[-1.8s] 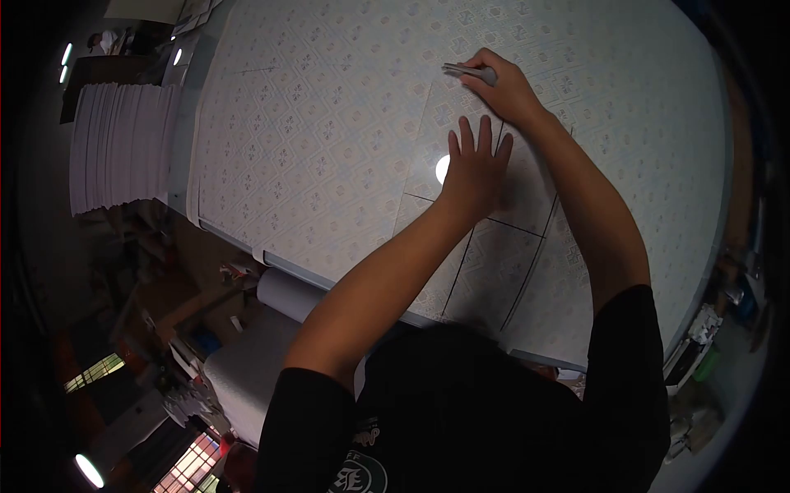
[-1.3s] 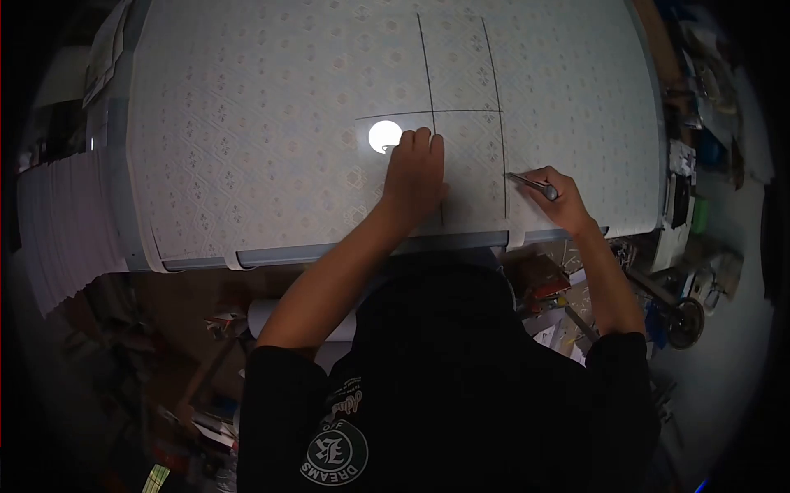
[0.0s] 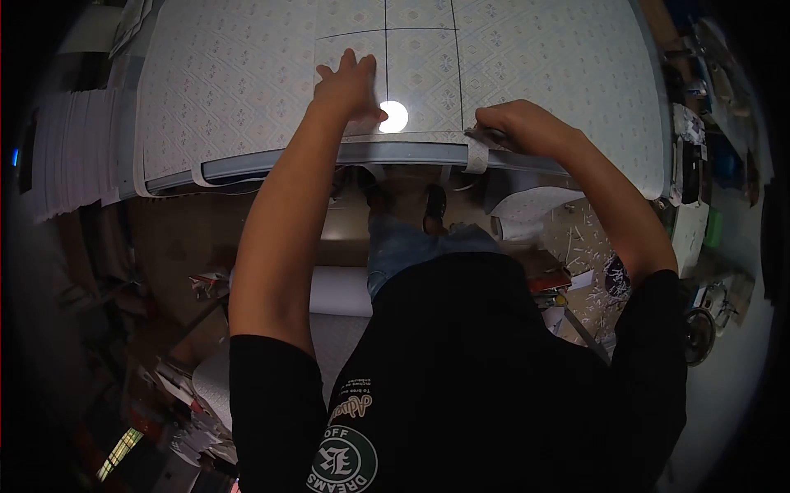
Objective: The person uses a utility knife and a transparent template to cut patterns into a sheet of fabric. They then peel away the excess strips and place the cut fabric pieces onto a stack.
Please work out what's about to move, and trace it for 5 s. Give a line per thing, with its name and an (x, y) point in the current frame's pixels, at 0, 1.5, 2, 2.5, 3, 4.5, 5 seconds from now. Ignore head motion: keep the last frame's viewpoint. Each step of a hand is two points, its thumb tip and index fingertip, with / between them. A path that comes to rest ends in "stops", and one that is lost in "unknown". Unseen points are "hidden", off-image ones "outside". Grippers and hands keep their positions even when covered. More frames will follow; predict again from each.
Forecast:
grey utility knife: (489, 137) (328, 145) (325, 158) (310, 149) (313, 113) outside (403, 67)
transparent template with black cross lines: (386, 30) (386, 30) (386, 30) (386, 30) (386, 30) (386, 30) (413, 43)
left hand: (377, 117)/(371, 63) (328, 112)/(358, 64) (339, 106)/(366, 67) (341, 101)/(367, 68) (341, 96)/(370, 69) outside (300, 52)/(304, 24)
right hand: (494, 134)/(493, 128) (329, 146)/(327, 136) (322, 159)/(324, 145) (306, 153)/(315, 147) (310, 111)/(317, 107) outside (388, 78)/(399, 52)

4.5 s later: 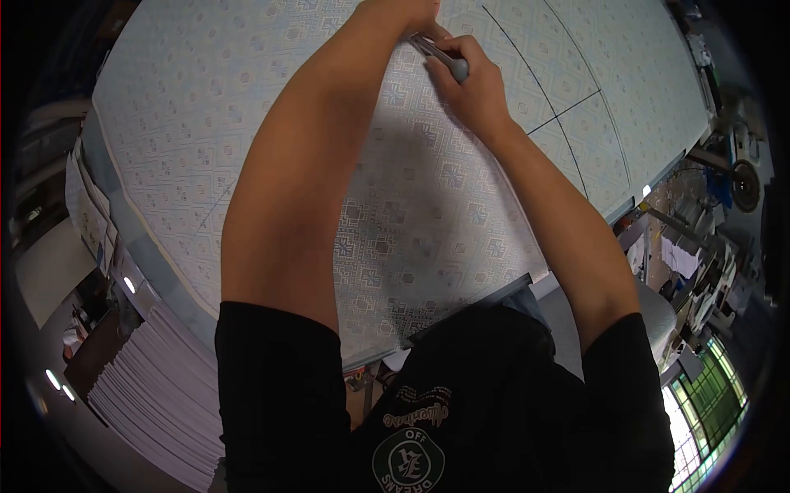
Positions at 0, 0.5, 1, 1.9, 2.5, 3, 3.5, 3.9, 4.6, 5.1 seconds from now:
grey utility knife: (442, 57) (591, 160) (638, 92) (651, 101) (676, 123) stops
transparent template with black cross lines: (557, 116) (578, 123) (622, 63) (638, 72) stops
left hand: (448, 19)/outside (477, 177)/(464, 140) (538, 211)/(513, 187) (645, 183)/(640, 144) (642, 178)/(634, 146) stops
right hand: (430, 60)/(441, 44) (576, 171)/(585, 147) (630, 100)/(634, 80) (645, 109)/(651, 89) (666, 140)/(671, 113) (665, 141)/(669, 114) (664, 148)/(670, 121) stops

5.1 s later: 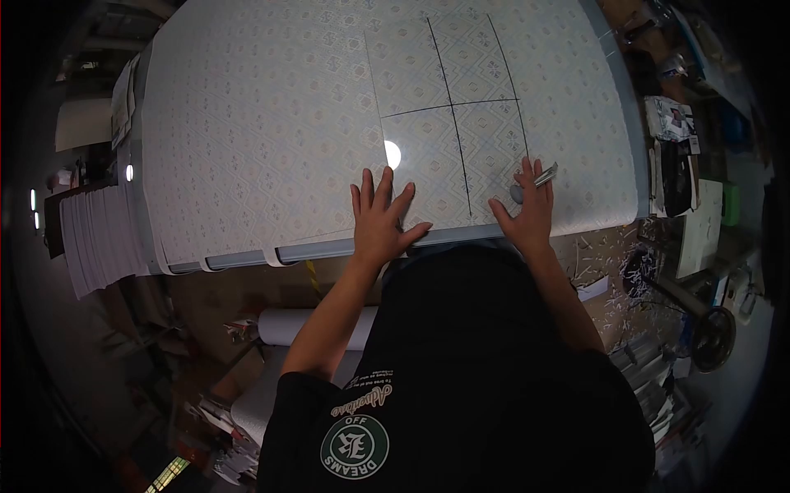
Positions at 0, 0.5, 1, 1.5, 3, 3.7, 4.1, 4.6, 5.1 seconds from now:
grey utility knife: (535, 182) (534, 182) (534, 182) (534, 181) (536, 181) (536, 182) (536, 181) (558, 207) (554, 234)

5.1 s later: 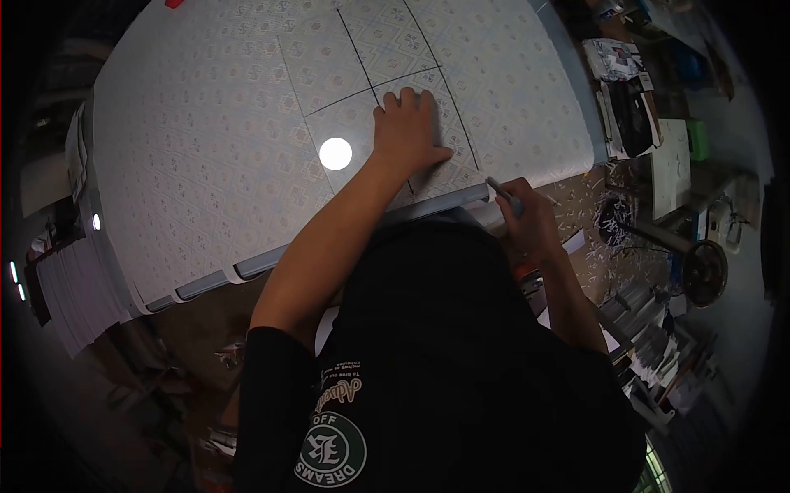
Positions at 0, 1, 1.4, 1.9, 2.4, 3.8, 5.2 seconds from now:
grey utility knife: (504, 195) (497, 178) (465, 88) (446, 46) outside (281, 21) (501, 170)
left hand: (444, 151)/(426, 96) (446, 155)/(424, 90) (437, 147)/(422, 84) (404, 94)/(378, 37) (401, 94)/(377, 37) (381, 81)/(358, 25) (353, 192)/(369, 124)
right hand: (500, 198)/(506, 189) (492, 179)/(499, 175) (458, 88)/(467, 81) (440, 48)/(447, 41) outside (284, 29)/(279, 21) (509, 176)/(499, 169)

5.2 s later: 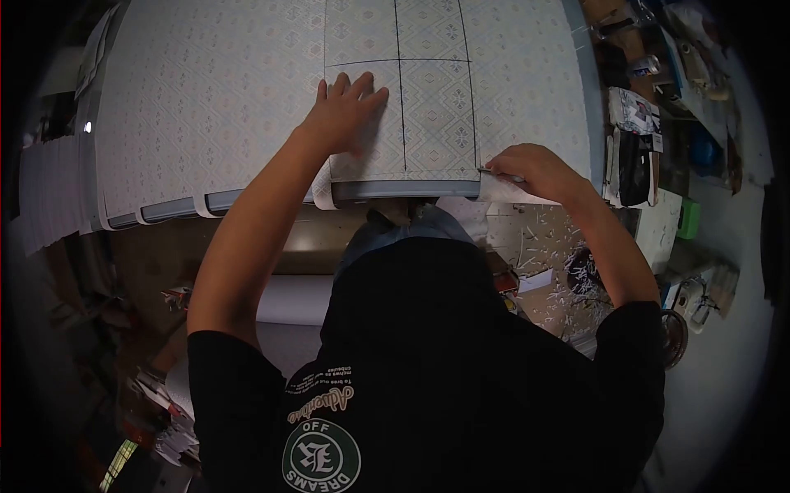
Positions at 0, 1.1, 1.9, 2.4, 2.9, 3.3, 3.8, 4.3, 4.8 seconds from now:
grey utility knife: (499, 173) (430, 174) (349, 183) (339, 196) (332, 195) (326, 137) (324, 59) (324, 16) outside
left hand: (348, 152)/(386, 90) (348, 148)/(385, 92) (354, 139)/(385, 93) (356, 128)/(382, 86) (356, 130)/(386, 89) (360, 122)/(386, 93) (351, 61)/(361, 54) (349, 26)/(355, 22) (352, 8)/(358, 5)
right hand: (505, 180)/(497, 171) (439, 179)/(434, 177) (353, 188)/(345, 181) (337, 199)/(339, 188) (330, 198)/(334, 189) (324, 131)/(330, 121) (320, 58)/(327, 56) (321, 16)/(328, 13) (325, 2)/outside

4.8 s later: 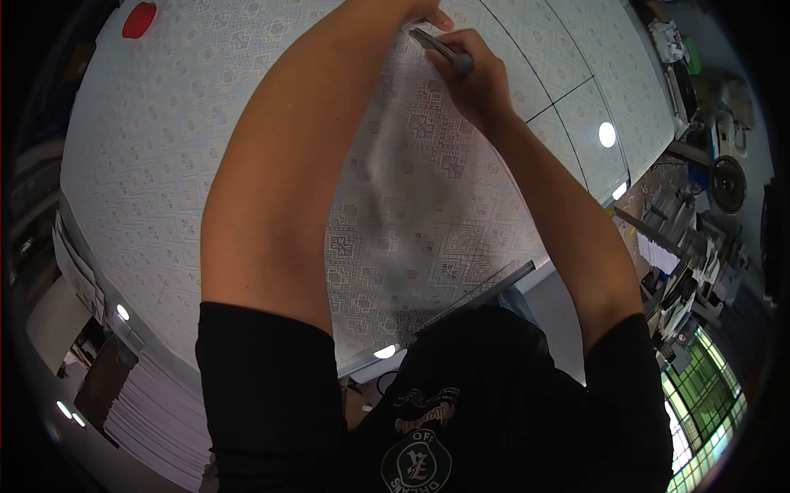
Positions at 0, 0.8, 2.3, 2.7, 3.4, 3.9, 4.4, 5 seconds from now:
grey utility knife: (443, 49) (602, 181) (656, 136) (651, 122) (651, 126) (647, 130) (651, 151) (651, 151)
transparent template with black cross lines: (553, 104) (537, 80) outside stops
rectangular patterned fabric piece: (553, 106) (553, 106) (554, 106) (569, 98) (686, 222) (426, 211) (432, 229) (308, 329)
rectangular patterned fabric piece: (401, 191) (401, 191) (401, 191) (401, 191) (401, 191) hidden hidden (293, 291)
left hand: (435, 44)/(428, 35) (550, 228)/(536, 173) (578, 207)/(585, 174) (585, 204)/(592, 170) (616, 300)/(670, 253) (454, 295)/(453, 270) (456, 293)/(458, 273) (348, 371)/(343, 353)
right hand: (431, 56)/(440, 45) (579, 186)/(592, 168) (630, 139)/(639, 118) (623, 126)/(630, 101) (622, 126)/(627, 105) (629, 128)/(643, 111) (541, 247)/(550, 228) (532, 240)/(533, 223)

